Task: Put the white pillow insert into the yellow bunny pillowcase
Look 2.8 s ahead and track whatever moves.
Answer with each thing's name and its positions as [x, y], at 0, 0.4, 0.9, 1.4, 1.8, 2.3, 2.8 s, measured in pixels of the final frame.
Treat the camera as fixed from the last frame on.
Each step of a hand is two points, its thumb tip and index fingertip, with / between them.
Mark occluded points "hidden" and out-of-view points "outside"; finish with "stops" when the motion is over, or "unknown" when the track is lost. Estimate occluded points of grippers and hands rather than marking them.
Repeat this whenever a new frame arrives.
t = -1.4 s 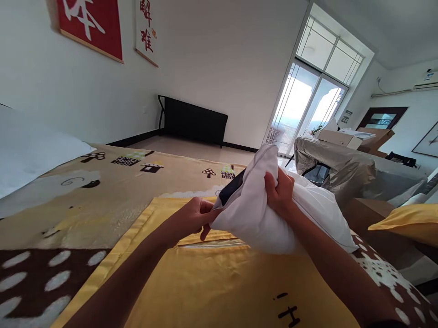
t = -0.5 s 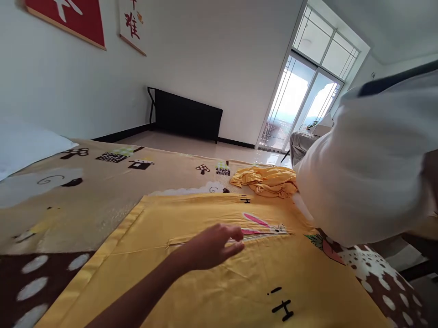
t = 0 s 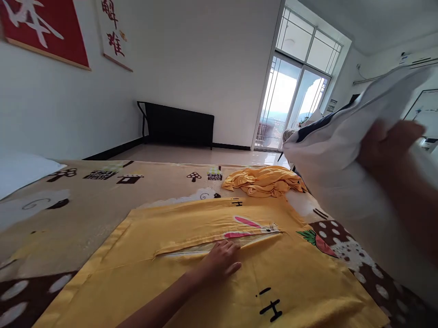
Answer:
white pillow insert: [366, 182] [331, 210] [318, 206] [324, 188] [283, 213] [284, 210] [275, 214]
yellow bunny pillowcase: [219, 269] [227, 254] [228, 258] [224, 265] [219, 287] [219, 281] [222, 289]
left hand: [238, 265]/[241, 251] [237, 269]/[242, 271] [226, 225]/[231, 226] [239, 283]/[241, 276] [178, 299]/[185, 306] [193, 242]/[193, 238] [179, 213]/[184, 214]
right hand: [348, 130]/[358, 153] [265, 177]/[271, 180] [269, 183]/[275, 188] [253, 183]/[266, 182] [196, 235]/[209, 227] [215, 249]/[208, 229] [200, 246]/[196, 242]

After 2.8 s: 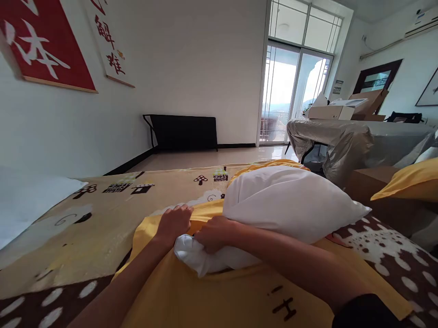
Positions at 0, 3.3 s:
white pillow insert: [281, 210] [294, 213]
yellow bunny pillowcase: [233, 287] [212, 265]
left hand: [185, 216]/[191, 217] [212, 198]/[215, 193]
right hand: [207, 247]/[204, 243] [230, 179]/[235, 176]

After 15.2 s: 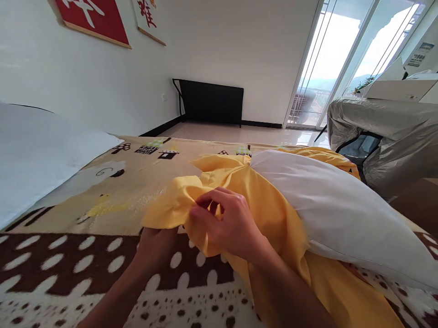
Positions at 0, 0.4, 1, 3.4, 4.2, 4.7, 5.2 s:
right hand: [200, 205]/[197, 208] [195, 208]/[196, 213] [203, 197]/[203, 209] [197, 206]/[200, 211] [203, 202]/[203, 208] stops

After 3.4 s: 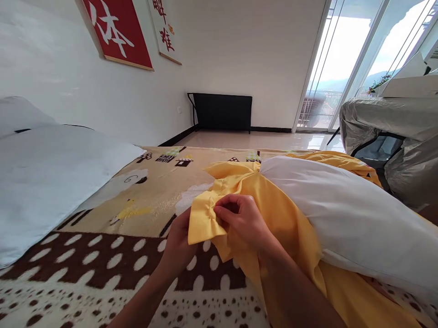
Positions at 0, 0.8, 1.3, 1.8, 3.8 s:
left hand: [211, 223]/[209, 219] [209, 216]/[212, 207] [214, 215]/[213, 206] [213, 220]/[212, 208] [197, 207]/[192, 210]
right hand: [212, 210]/[215, 214] [217, 207]/[218, 212] [216, 206]/[220, 215] [218, 206]/[220, 213] [219, 206]/[208, 203]

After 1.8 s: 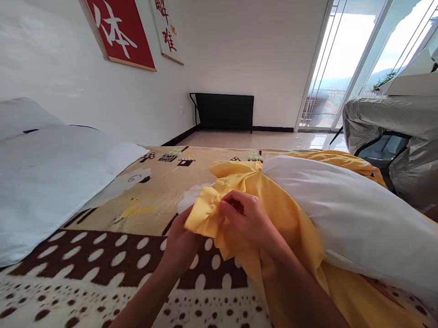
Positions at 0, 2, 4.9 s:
yellow bunny pillowcase: [282, 232] [280, 235] [246, 251]
left hand: [215, 219]/[214, 207] [199, 206]/[194, 209] unknown
right hand: [220, 206]/[222, 212] [220, 205]/[209, 203] [258, 267]/[256, 246]

